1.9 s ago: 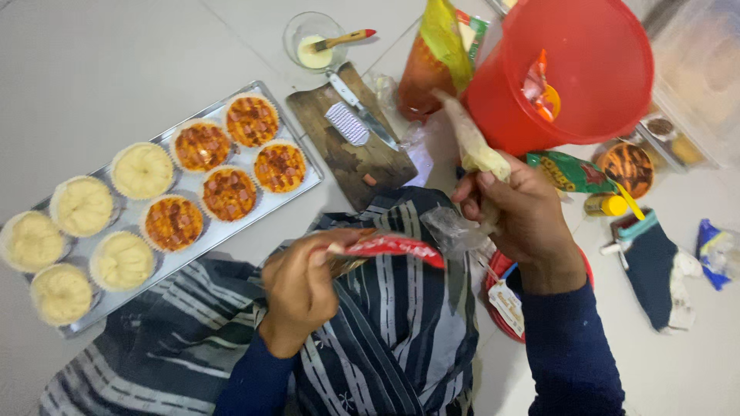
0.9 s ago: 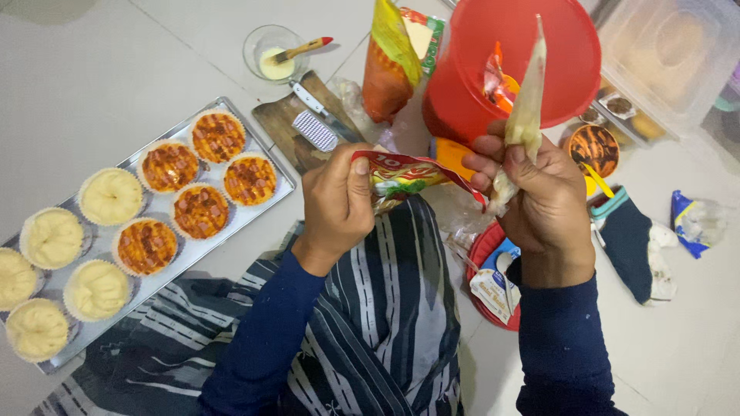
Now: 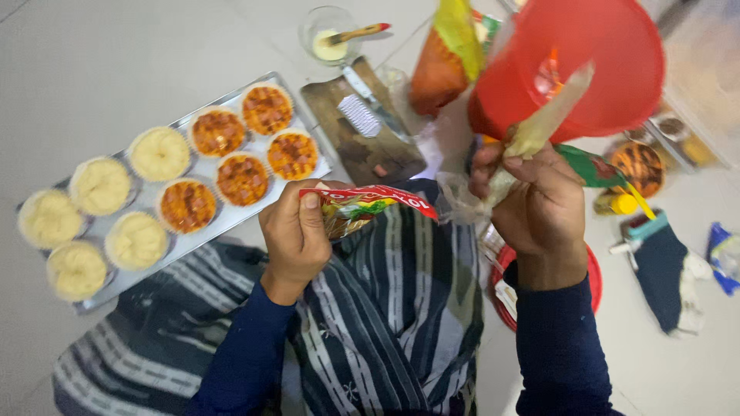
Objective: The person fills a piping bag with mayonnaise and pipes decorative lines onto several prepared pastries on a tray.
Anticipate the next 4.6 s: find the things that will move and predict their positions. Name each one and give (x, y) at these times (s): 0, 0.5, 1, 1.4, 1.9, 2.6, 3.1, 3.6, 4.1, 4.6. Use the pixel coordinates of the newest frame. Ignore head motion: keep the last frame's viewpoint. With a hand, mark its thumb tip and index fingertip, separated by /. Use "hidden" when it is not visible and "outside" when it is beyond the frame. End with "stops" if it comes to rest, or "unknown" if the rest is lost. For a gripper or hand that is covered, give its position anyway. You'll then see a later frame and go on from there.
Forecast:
red and yellow mayonnaise pouch: (364, 207) (206, 222) (307, 195) (291, 209) (294, 213) (221, 256) stops
clear plastic piping bag: (526, 141) (384, 151) (372, 170) (354, 177) (378, 176) (344, 205) (267, 276) (280, 273) (269, 269) (293, 260)
left hand: (311, 196)/(326, 190) (150, 239)/(177, 235) (258, 195)/(279, 191) (247, 215)/(254, 196) (269, 221)/(243, 200) (293, 300)/(284, 279) (271, 305)/(261, 297) (286, 313)/(282, 306) (281, 314)/(279, 297) (292, 317)/(286, 308)
right hand: (511, 166)/(494, 144) (373, 172)/(378, 153) (338, 189)/(358, 172) (337, 202)/(351, 175) (374, 196)/(370, 166) (331, 218)/(340, 182) (338, 253)/(339, 255) (303, 289)/(315, 295) (293, 295)/(305, 288) (312, 287)/(323, 296)

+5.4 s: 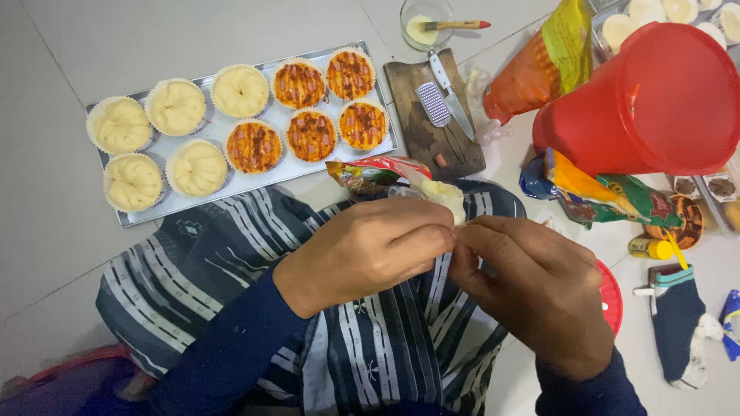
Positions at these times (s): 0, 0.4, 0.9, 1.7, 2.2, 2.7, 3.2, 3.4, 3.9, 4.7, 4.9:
clear plastic piping bag: (444, 199) (444, 255) (430, 200) (444, 185) (435, 200) (432, 193) (417, 181) (410, 186) (396, 181) (354, 188) (330, 173)
left hand: (440, 241)/(439, 243) (445, 241)/(460, 231) (433, 240)/(440, 245) (448, 233)/(464, 237) (426, 250)/(437, 250) (459, 248)/(436, 247) (427, 228)/(410, 241) (438, 236)/(418, 238) (398, 220)/(394, 224) (327, 211)/(331, 222) (321, 214)/(334, 210)
right hand: (465, 235)/(462, 236) (472, 230)/(481, 233) (466, 234)/(469, 239) (461, 235)/(474, 249) (451, 235)/(453, 239) (461, 227)/(468, 236) (451, 218)/(449, 217) (444, 225)/(448, 218) (428, 209)/(426, 211) (385, 196)/(389, 200) (358, 196)/(348, 189)

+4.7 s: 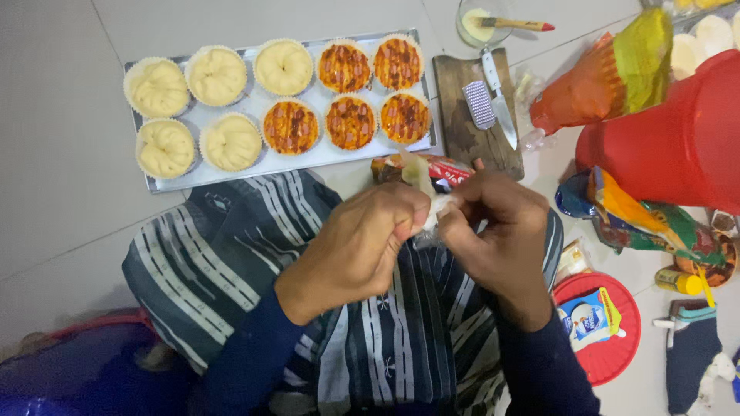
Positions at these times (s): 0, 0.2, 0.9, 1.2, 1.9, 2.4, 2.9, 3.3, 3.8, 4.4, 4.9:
clear plastic piping bag: (425, 196) (401, 177) (408, 187) (430, 195) (489, 212) (494, 201) (432, 183) (449, 185) (454, 195) (382, 164) (373, 172)
left hand: (399, 219)/(404, 231) (384, 219)/(403, 217) (373, 218)/(385, 231) (397, 224)/(402, 243) (408, 215)/(426, 209) (449, 223)/(459, 210) (426, 201)/(411, 204) (420, 200)/(407, 197) (409, 226)/(409, 207) (363, 197)/(364, 204) (291, 172)/(286, 168)
right hand: (451, 207)/(456, 212) (428, 205)/(419, 197) (422, 197)/(428, 176) (467, 177)/(471, 179) (538, 174)/(571, 157) (512, 208)/(507, 186) (433, 219)/(454, 197) (444, 227)/(437, 187) (448, 182)/(449, 181) (369, 213)/(381, 192) (447, 159)/(465, 142)

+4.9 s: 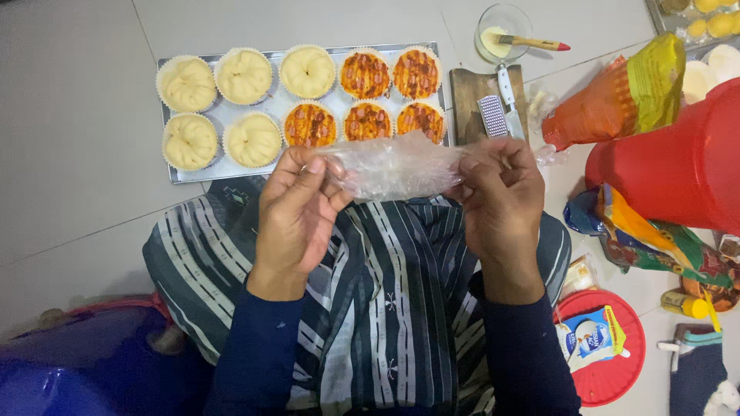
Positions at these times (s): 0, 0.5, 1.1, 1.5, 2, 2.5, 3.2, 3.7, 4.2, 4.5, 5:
red and yellow mayonnaise pouch: hidden hidden hidden (441, 183) (450, 176) (470, 163) (571, 155) (576, 158) (584, 151) (588, 154) (591, 149)
clear plastic piping bag: (395, 169) (390, 187) (377, 174) (325, 135) (344, 134) (367, 154) (437, 196) (445, 191) (456, 180) (457, 175) (460, 172)
left hand: (320, 163)/(314, 160) (318, 171)/(312, 150) (351, 152)/(354, 155) (305, 129)/(306, 131) (323, 120)/(324, 120) (347, 151)/(350, 154) (424, 168)/(426, 178) (436, 164)/(443, 165) (452, 152)/(454, 154) (451, 150)/(456, 150) (454, 143)/(462, 146)
right hand: (467, 162)/(484, 147) (455, 160)/(454, 131) (398, 184)/(425, 134) (487, 200)/(508, 174) (445, 163)/(452, 148) (489, 158)/(469, 163) (578, 134)/(630, 176) (577, 138)/(642, 182) (572, 147)/(660, 181) (578, 147)/(636, 160) (591, 174)/(632, 151)

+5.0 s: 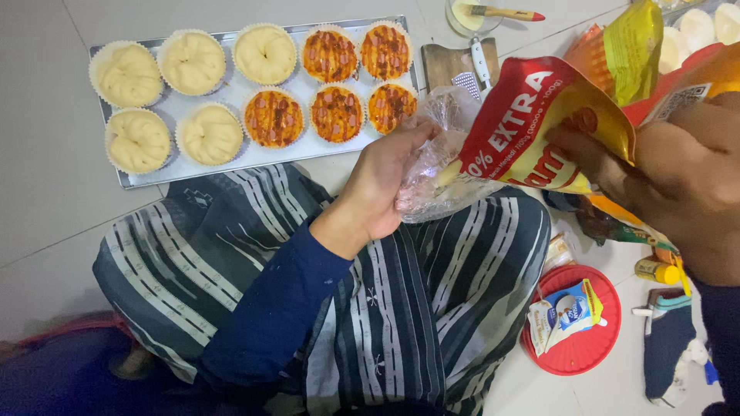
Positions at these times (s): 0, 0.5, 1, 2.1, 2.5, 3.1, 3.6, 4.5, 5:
red and yellow mayonnaise pouch: (578, 133) (575, 135) (569, 136) (555, 133) (558, 135) (563, 123) (559, 128) (484, 142) (603, 156)
clear plastic piping bag: (439, 164) (439, 164) (438, 161) (433, 160) (432, 159) (429, 153) (417, 146) (386, 140) (428, 139)
left hand: (430, 131)/(440, 135) (430, 125)/(442, 131) (425, 124)/(437, 131) (417, 122)/(437, 131) (415, 120)/(433, 130) (406, 116)/(430, 111) (393, 113)/(409, 108) (349, 99)/(376, 103) (397, 107)/(422, 97)
right hand: (578, 160)/(622, 134) (575, 159)/(645, 164) (563, 181)/(624, 161) (554, 180)/(569, 155) (568, 185)/(591, 166) (572, 142)/(623, 167) (602, 124)/(636, 195) (522, 143)/(515, 125) (644, 166)/(652, 154)

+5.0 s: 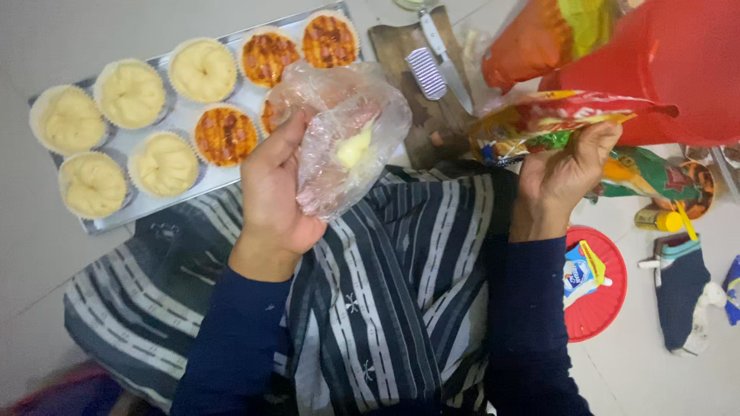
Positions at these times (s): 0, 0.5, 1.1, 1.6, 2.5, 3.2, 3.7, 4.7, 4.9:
red and yellow mayonnaise pouch: (555, 121) (663, 248) (615, 217) (621, 195) (658, 205) stops
clear plastic piping bag: (347, 142) (408, 128) (425, 126) (435, 126) (429, 136) (399, 120) (405, 78) (394, 156) (408, 147)
left hand: (300, 116)/(331, 99) (373, 91)/(396, 72) (394, 90)/(416, 73) (404, 90)/(426, 76) (396, 103)/(421, 89) (385, 70)/(391, 75) (330, 65)/outside (397, 156)/(399, 180) (391, 150)/(379, 187)
right hand: (603, 123)/(612, 108) (734, 234)/(718, 211) (676, 201)/(679, 182) (656, 195)/(665, 190) (584, 170)/(561, 152) (423, 131)/(437, 26) (443, 55)/(424, 52) (429, 134)/(413, 119) (472, 100)/(471, 68)

